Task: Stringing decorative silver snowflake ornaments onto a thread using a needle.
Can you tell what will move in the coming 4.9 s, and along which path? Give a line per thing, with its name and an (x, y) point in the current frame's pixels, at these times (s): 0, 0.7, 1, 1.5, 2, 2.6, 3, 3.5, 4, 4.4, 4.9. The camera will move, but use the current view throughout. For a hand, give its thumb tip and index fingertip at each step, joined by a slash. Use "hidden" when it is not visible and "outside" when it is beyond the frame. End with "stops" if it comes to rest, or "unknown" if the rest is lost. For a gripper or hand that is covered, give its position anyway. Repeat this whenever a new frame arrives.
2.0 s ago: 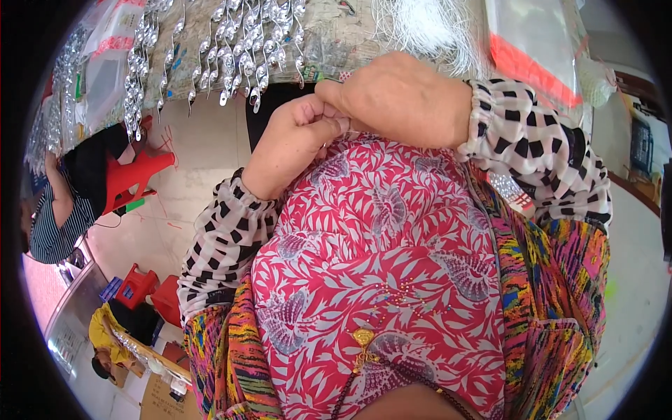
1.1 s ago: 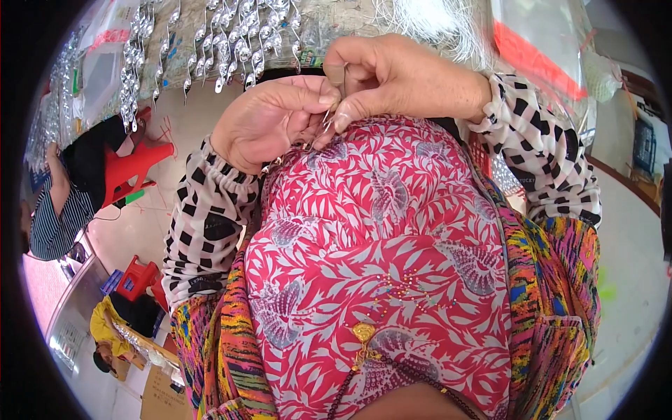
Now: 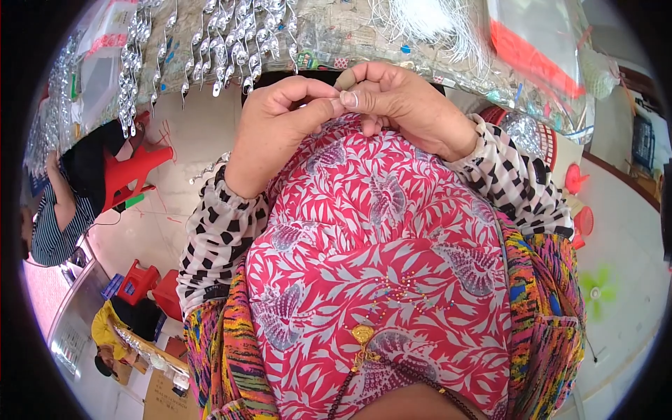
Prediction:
silver spiral ornament: (210, 168) (340, 109) (346, 106) (350, 109) (350, 104) (357, 105) (342, 122) (348, 132) (234, 158) (243, 170) (247, 167)
thin white hanging thread: (342, 98) (345, 101) (355, 94) (358, 87) (357, 76) (358, 74) (360, 81) (359, 98) (356, 101) (355, 102) (377, 89)
left hand: (336, 105)/(339, 98) (335, 116)/(352, 94) (335, 116)/(352, 93) (341, 121)/(358, 93) (350, 125)/(359, 84) (355, 128)/(364, 83) (344, 103)/(347, 92) (360, 105)/(366, 96) (354, 110)/(356, 101) (350, 113)/(348, 114) (360, 127)/(356, 129)
right hand: (345, 99)/(337, 93) (352, 94)/(343, 67) (364, 91)/(351, 60) (380, 92)/(355, 60) (366, 85)/(350, 54) (369, 83)/(356, 57) (385, 73)/(380, 43) (369, 101)/(358, 67) (370, 103)/(358, 72) (372, 106)/(361, 78) (407, 70)/(401, 49)

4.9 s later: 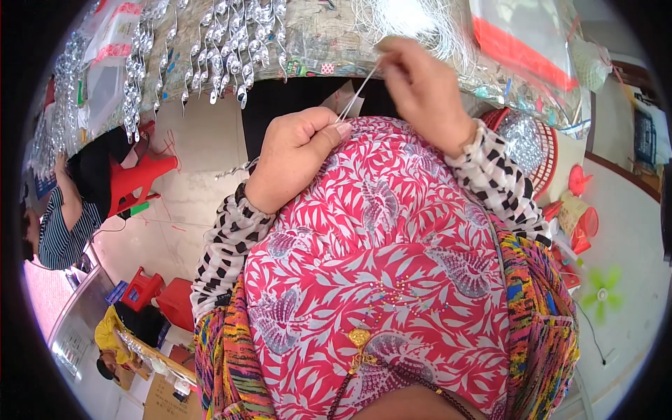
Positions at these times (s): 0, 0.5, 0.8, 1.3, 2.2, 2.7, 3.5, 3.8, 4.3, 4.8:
thin white hanging thread: (358, 91) (363, 93) (363, 101) (360, 101) (345, 109) (369, 89) (332, 129) hidden hidden hidden
left hand: (344, 129)/(342, 132) (337, 123)/(349, 124) (354, 128)/(364, 130) (336, 105)/(348, 108) (325, 126)/(331, 128) (322, 125)/(328, 127) (325, 127)/(328, 127) (325, 126)/(324, 124) stops
right hand: (387, 71)/(378, 52) (390, 76)/(381, 50) (384, 87)/(368, 60) (378, 98)/(364, 73) (382, 77)/(367, 47) (446, 46)/(436, 21) (335, 132)/(324, 119) (331, 133)/(327, 130) (330, 134)/(329, 133) (333, 137)/(330, 136)

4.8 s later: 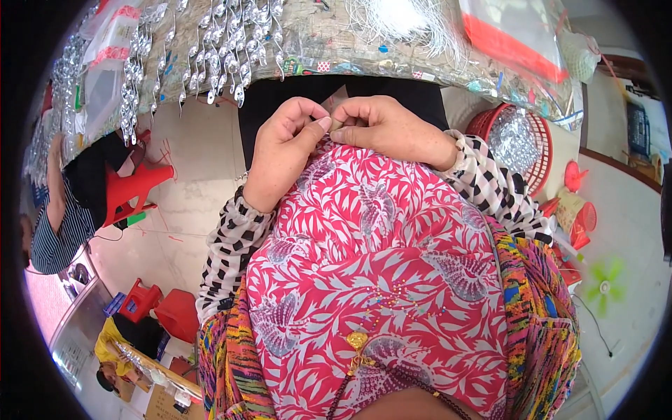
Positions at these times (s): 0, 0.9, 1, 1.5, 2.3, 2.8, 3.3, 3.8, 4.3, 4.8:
right hand: (336, 136)/(333, 135) (342, 133)/(342, 130) (342, 133)/(342, 130) (344, 131)/(345, 126) (347, 131)/(346, 128) stops

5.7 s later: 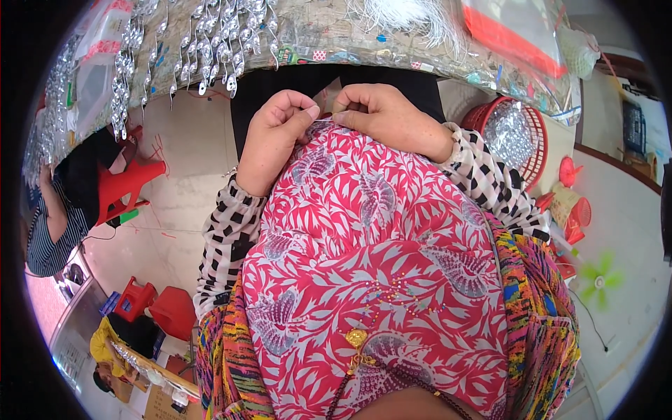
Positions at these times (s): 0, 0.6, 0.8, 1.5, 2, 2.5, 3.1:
silver spiral ornament: (230, 171) (230, 172) hidden hidden hidden hidden (252, 103)
thin white hanging thread: (326, 118) (328, 120) (332, 120) (340, 83) (329, 78) (326, 72) (292, 52)
left hand: (315, 110)/(314, 108) (318, 116)/(319, 113) (320, 123)/(321, 120) (308, 109)/(311, 109) (311, 96)/(318, 96) (310, 86)/(315, 87) (243, 123)/(263, 130)
right hand: (339, 117)/(342, 119) (340, 123)/(342, 121) (347, 119)/(347, 112) (376, 71)/(372, 73) (348, 70)/(350, 74) (343, 66)/(345, 69) (335, 20)/(333, 27)

